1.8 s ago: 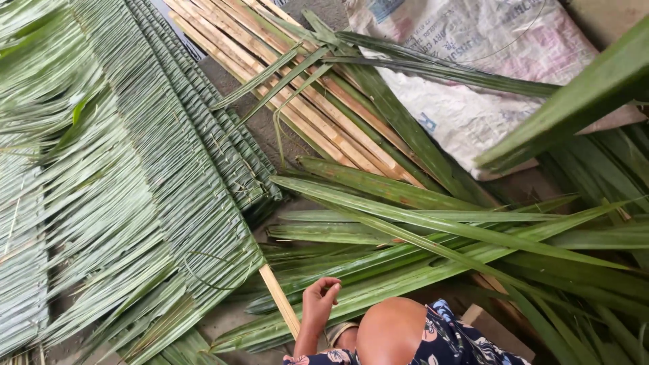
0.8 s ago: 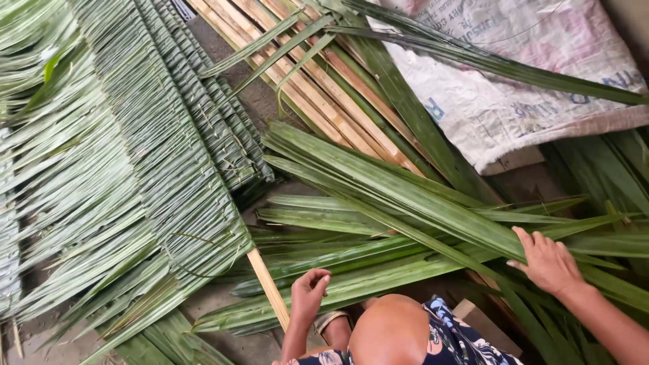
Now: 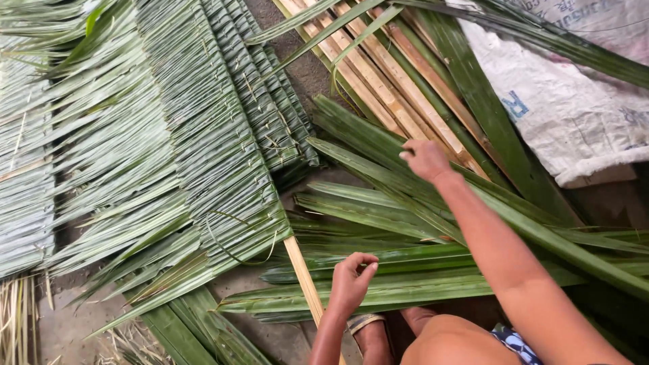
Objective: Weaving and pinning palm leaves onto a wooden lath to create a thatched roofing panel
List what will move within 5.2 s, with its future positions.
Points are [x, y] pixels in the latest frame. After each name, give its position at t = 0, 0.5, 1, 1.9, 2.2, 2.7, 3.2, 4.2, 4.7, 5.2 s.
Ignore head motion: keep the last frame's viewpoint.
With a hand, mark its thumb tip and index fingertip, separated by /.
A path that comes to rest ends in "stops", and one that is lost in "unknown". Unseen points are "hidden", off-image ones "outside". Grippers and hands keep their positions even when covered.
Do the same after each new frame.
dark green palm leaf: hidden [447, 168] [507, 167] [420, 263] [389, 275] [367, 267] [355, 260] [353, 254] [351, 254] [340, 257]
green palm leaf: hidden hidden hidden hidden hidden [392, 196] [367, 187] [360, 246] [358, 246] [345, 248]
left hand: [374, 268]/[377, 263] [374, 270]/[377, 266] [374, 271]/[377, 267] [346, 250]/[348, 240] [360, 262]/[358, 268] [349, 248]/[349, 242] [317, 229]/[323, 220] [331, 232]/[329, 228] [332, 233]/[328, 229] [323, 236]/[318, 232]
right hand: [403, 154]/[403, 148] [423, 142]/[425, 134] [447, 110]/[447, 105] [378, 244]/[374, 248] [370, 211]/[364, 202] [358, 203]/[362, 197] [353, 194]/[341, 166] [336, 235]/[339, 229] [334, 235]/[338, 231] [329, 237]/[331, 230]

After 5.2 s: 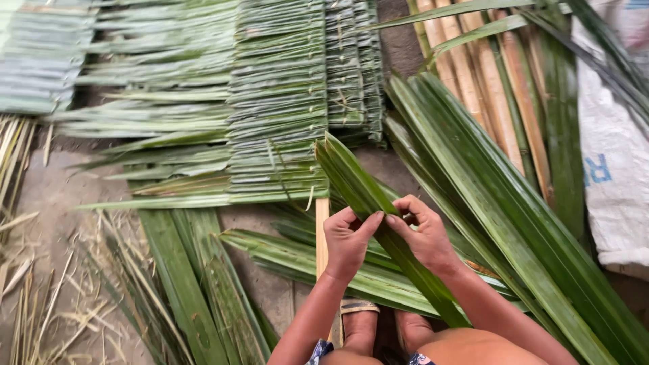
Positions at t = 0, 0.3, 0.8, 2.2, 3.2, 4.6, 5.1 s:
dark green palm leaf: [390, 241] [320, 245] [372, 226] [377, 222] [381, 217] [266, 223] [259, 223]
green palm leaf: [400, 235] [319, 235] [371, 219] [375, 215] [379, 210] [265, 215] [258, 215]
left hand: [383, 214]/[377, 209] [257, 240]/[252, 238] [280, 221]/[276, 226] [307, 219]/[301, 223] [305, 218]/[300, 222] [266, 219]/[272, 214] [283, 220]/[297, 230]
right hand: [386, 218]/[388, 212] [349, 251]/[354, 244] [332, 226]/[332, 222] [326, 221]/[328, 216] [335, 231]/[334, 212] [305, 214]/[309, 215] [304, 211]/[309, 213]

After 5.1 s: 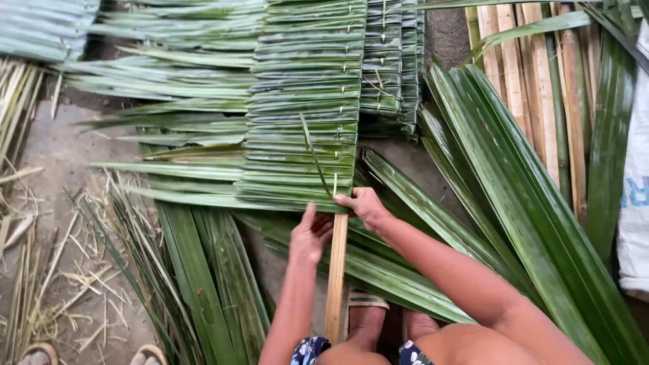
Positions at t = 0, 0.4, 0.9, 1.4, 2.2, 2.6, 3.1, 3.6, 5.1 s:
left hand: [311, 204]/[321, 215] [328, 193]/[322, 207] [328, 195]/[323, 207] [328, 193]/[323, 208] [329, 190]/[323, 207] [330, 190]/[324, 207] [334, 187]/[328, 203] [331, 192]/[323, 208] [328, 194]/[322, 211]
right hand: [333, 197]/[337, 199] [338, 197]/[346, 198] [351, 186]/[354, 188] [355, 190]/[359, 183] [349, 215]/[346, 218] [349, 211]/[345, 216] [358, 196]/[351, 201] [341, 188]/[341, 182] [350, 215]/[348, 215]

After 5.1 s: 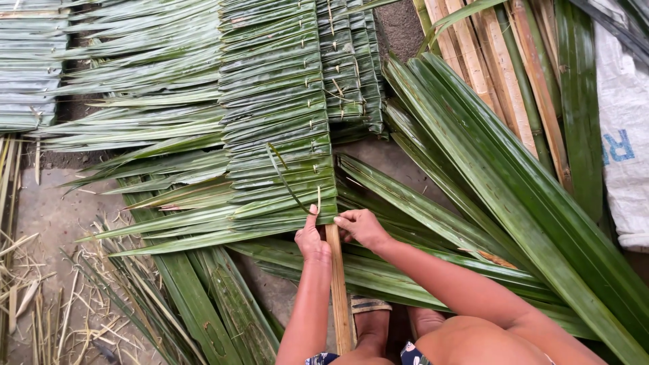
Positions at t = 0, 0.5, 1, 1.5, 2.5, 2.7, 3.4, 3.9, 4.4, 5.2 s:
dark green palm leaf: [266, 227] [265, 224] [264, 226] [263, 220] [261, 218] [260, 216] [255, 217] [251, 216] [254, 214] [257, 214]
green palm leaf: [266, 210] [265, 208] [264, 212] [263, 208] [260, 210] [259, 208] [254, 209] [249, 208] [252, 206] [256, 206]
thin stitching strip: [285, 182] [285, 182] [285, 182] [285, 182] [285, 182] [285, 182] [285, 182] [280, 178] [297, 159] [323, 210]
left hand: [313, 205]/[310, 222] [315, 204]/[315, 220] [317, 200]/[313, 218] [316, 198]/[311, 212] [311, 196]/[309, 208] [307, 194]/[308, 207] [311, 193]/[308, 204] stops
right hand: [337, 221]/[336, 221] [335, 213]/[335, 219] [336, 210]/[335, 215] [321, 194]/[327, 192] [319, 188]/[322, 191] [322, 196]/[331, 198] [316, 164]/[326, 158] [273, 164]/[278, 158] [281, 147]/[288, 145] [312, 188]/[316, 186]

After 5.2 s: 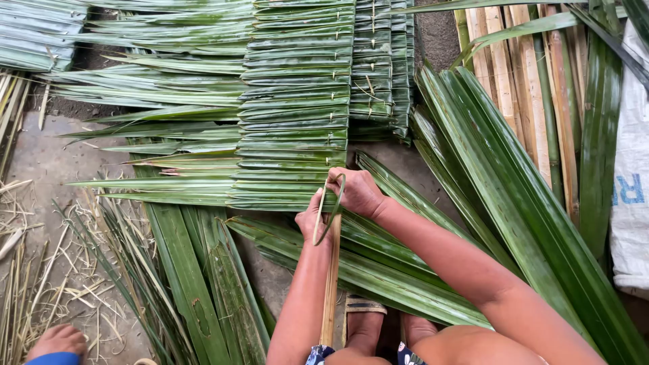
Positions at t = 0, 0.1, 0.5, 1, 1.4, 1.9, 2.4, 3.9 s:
thin stitching strip: [337, 208] [336, 206] [309, 223] [299, 229] [295, 181] [284, 195] [291, 200] [312, 206]
left hand: [318, 191]/[318, 198] [318, 192]/[318, 198] [319, 190]/[315, 200] [320, 190]/[316, 199] [323, 187]/[314, 199] [315, 187]/[306, 200] [288, 210]/[311, 188] [318, 196]/[310, 205]
right hand: [328, 185]/[332, 184] [328, 184]/[332, 183] [330, 186]/[326, 181] [321, 188]/[323, 182] [353, 174]/[349, 172] [330, 205]/[334, 202] [328, 190]/[325, 198] [333, 197]/[332, 200]

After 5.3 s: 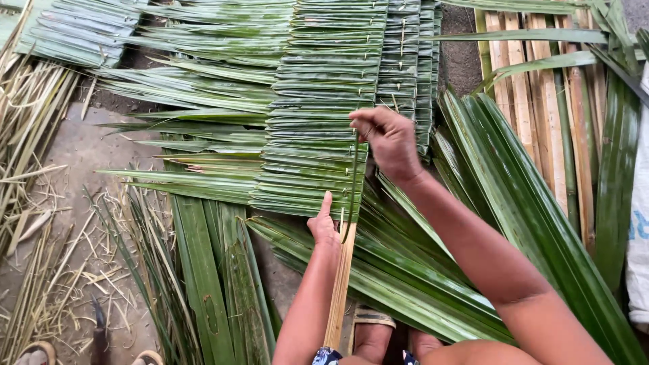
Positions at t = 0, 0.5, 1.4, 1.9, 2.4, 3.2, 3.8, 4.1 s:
thin stitching strip: [355, 172] [337, 188] [323, 193] [342, 235] [337, 236] [292, 234] stops
pale-edged palm leaf: [390, 290] [390, 290] [390, 290] [390, 290] [390, 290] [386, 303] [388, 314] [392, 319]
left hand: [330, 192]/[327, 206] [337, 194]/[329, 204] [337, 198]/[346, 215] [331, 200]/[363, 226] [328, 197]/[351, 209] [379, 289]/[389, 261] [375, 295]/[386, 285] [379, 292]/[383, 281]
right hand: [353, 121]/[349, 117] [314, 188]/[316, 182] [347, 199]/[328, 210] [329, 249]/[343, 268] [356, 214]/[333, 221] [397, 278]/[397, 273] [409, 270]/[413, 268] [411, 270]/[422, 257]

